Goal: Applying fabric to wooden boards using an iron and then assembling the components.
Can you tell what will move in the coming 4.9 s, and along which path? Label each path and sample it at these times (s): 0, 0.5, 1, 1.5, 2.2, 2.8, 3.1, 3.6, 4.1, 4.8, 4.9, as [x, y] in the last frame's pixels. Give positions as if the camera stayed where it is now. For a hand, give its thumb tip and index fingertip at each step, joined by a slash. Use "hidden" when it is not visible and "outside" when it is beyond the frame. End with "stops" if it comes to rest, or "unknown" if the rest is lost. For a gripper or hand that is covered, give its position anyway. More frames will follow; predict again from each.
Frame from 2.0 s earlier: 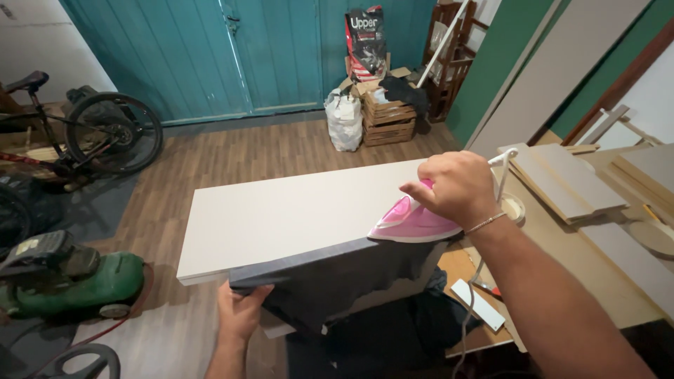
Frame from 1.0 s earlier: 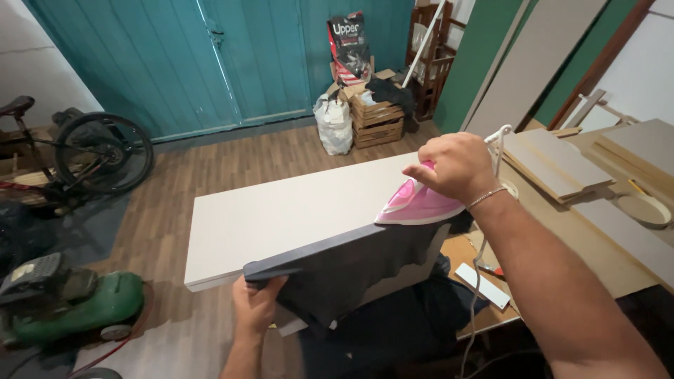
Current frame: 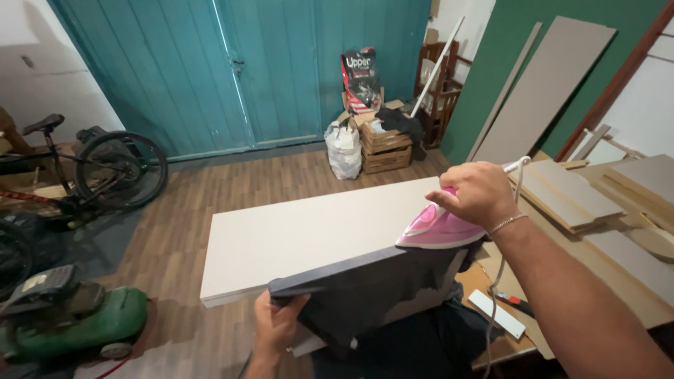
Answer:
pink clothes iron: [441, 227] [440, 225] [440, 226] [440, 226] [440, 226] [417, 232] [402, 235] [386, 241] stops
right hand: [426, 195]/[454, 198] [424, 192]/[448, 198] [425, 192]/[451, 200] [425, 192]/[449, 198] [425, 192]/[453, 199] [397, 198]/[425, 205] [379, 201]/[412, 207] [361, 206]/[395, 209] stops

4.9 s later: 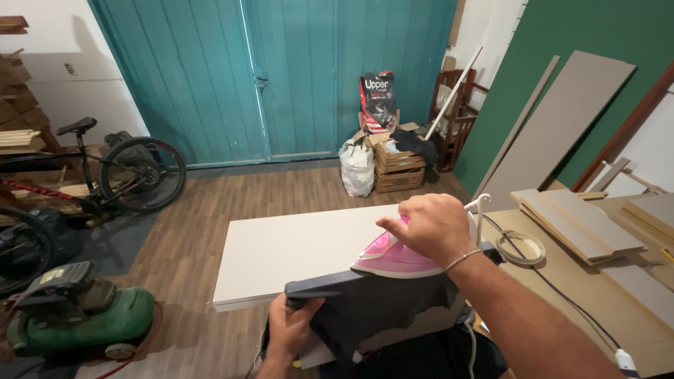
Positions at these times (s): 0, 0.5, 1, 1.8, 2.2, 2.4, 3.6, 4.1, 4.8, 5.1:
pink clothes iron: [400, 257] [401, 256] [401, 258] [403, 260] [404, 259] [403, 259] [354, 271] [330, 276] [316, 282] [315, 282]
dark gray cloth: [377, 305] [379, 303] [378, 302] [379, 304] [381, 305] [381, 304] [379, 313] [369, 318] [363, 321] [359, 321]
beige wooden board: [416, 325] [421, 323] [422, 322] [424, 325] [425, 325] [425, 325] [411, 330] [388, 342] stops
left hand: [322, 297]/[315, 295] [322, 297]/[313, 296] [321, 297]/[316, 293] [322, 297]/[316, 297] [322, 298]/[317, 296] [323, 299]/[317, 297] [326, 299]/[319, 292] [323, 298]/[315, 281] [323, 299]/[319, 286] [324, 298]/[320, 289]
right hand: [378, 220]/[413, 227] [378, 220]/[408, 224] [378, 221]/[411, 226] [380, 222]/[413, 227] [380, 223]/[413, 228] [381, 222]/[413, 228] [330, 236]/[367, 238] [302, 241]/[337, 238] [283, 249]/[324, 244] [283, 248]/[324, 243]

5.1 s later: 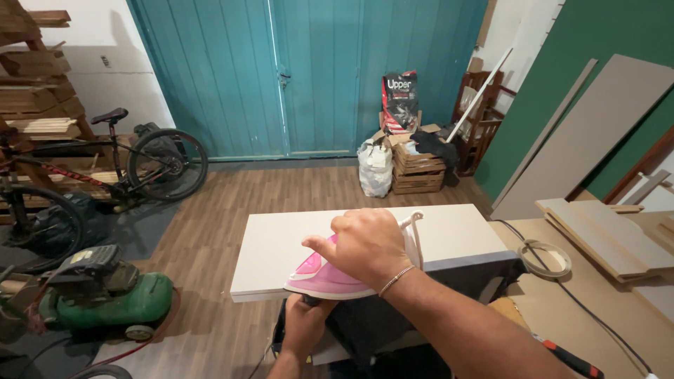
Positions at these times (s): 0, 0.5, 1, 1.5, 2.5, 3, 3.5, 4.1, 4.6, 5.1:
beige wooden board: [402, 341] [403, 342] [403, 342] [406, 340] [406, 342] [331, 353] stops

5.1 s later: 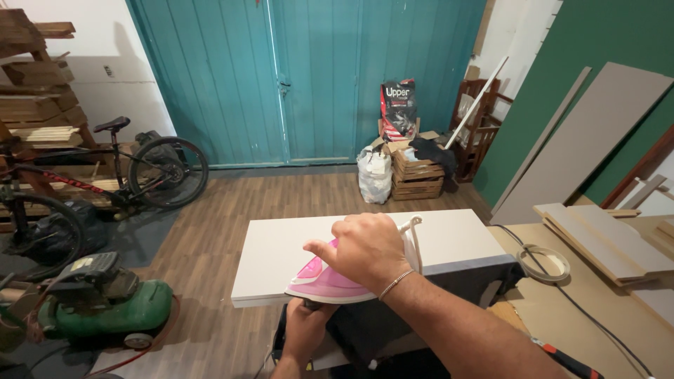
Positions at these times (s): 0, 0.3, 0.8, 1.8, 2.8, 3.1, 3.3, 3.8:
pink clothes iron: [335, 282] [334, 281] [335, 282] [337, 285] [471, 258] [486, 253] [493, 249] [492, 247]
dark gray cloth: [375, 324] [372, 323] [371, 317] [374, 319] [399, 311] [398, 308] stops
beige wooden board: [332, 355] [330, 352] hidden hidden [445, 339] [444, 336] stops
left hand: [340, 297]/[337, 288] [339, 300]/[335, 286] [340, 297]/[331, 278] [339, 297]/[334, 279] [335, 302]/[329, 299] stops
right hand: [305, 245]/[345, 245] [304, 247]/[343, 244] [305, 246]/[341, 244] [308, 249]/[346, 249] [447, 227]/[473, 232] [467, 222]/[493, 228] [475, 220]/[501, 226] [472, 218]/[498, 223]

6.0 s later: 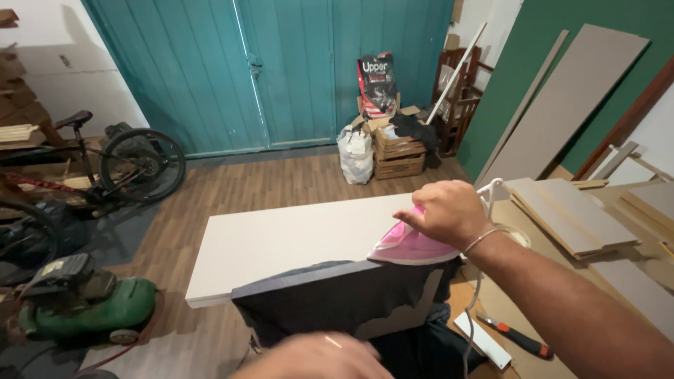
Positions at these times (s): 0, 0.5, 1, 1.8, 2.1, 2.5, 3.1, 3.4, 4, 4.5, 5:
pink clothes iron: [416, 242] [408, 245] [409, 247] [411, 247] [419, 243] [460, 239] [561, 268] [552, 274] [550, 288] stops
dark gray cloth: [342, 296] [342, 296] [342, 296] [350, 298] [351, 297] [359, 301] [348, 303] [339, 309] [342, 308] [349, 302] [339, 301]
beige wooden board: [384, 320] [384, 320] [384, 320] [381, 323] [385, 321] [397, 318] [390, 313] [392, 319] [396, 321] [380, 324] [408, 308]
right hand: [394, 213]/[424, 213] [396, 213]/[426, 212] [399, 213]/[430, 213] [397, 219]/[427, 217] [402, 220]/[433, 225] [429, 222]/[463, 229] [586, 258]/[573, 284] [589, 281]/[561, 278] [522, 315]/[511, 309] [457, 290]/[445, 288] [426, 225]/[422, 225]

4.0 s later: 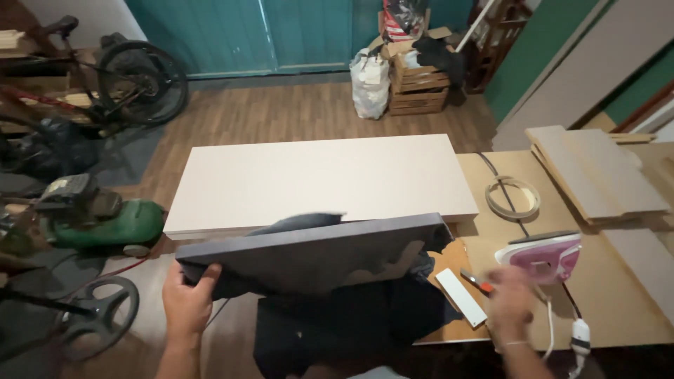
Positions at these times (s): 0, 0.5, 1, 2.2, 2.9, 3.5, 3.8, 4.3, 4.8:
dark gray cloth: [307, 258] [309, 255] [291, 257] [231, 240] [224, 253] hidden hidden hidden hidden
beige wooden board: [363, 275] [345, 277] [375, 265] [339, 253] [347, 263] [339, 264] [330, 261] [316, 266] [318, 258]
small white block: [461, 297] [461, 297] [461, 297] [461, 297] [461, 297] [461, 297] [459, 297] [444, 306] [466, 303]
left hand: [215, 266]/[201, 256] [213, 268]/[204, 258] [207, 272]/[191, 263] [215, 210]/[218, 202] [201, 283]/[196, 272] [217, 258]/[226, 240] [210, 266]/[220, 253] [218, 261]/[215, 252] [221, 256]/[219, 250]
right hand: [502, 280]/[491, 273] [426, 256]/[413, 253] [393, 185]/[389, 184] [436, 234]/[433, 214] [422, 258]/[426, 261] [423, 260]/[431, 273] [447, 287]/[451, 272] [451, 297]/[457, 280] [463, 298]/[471, 284]

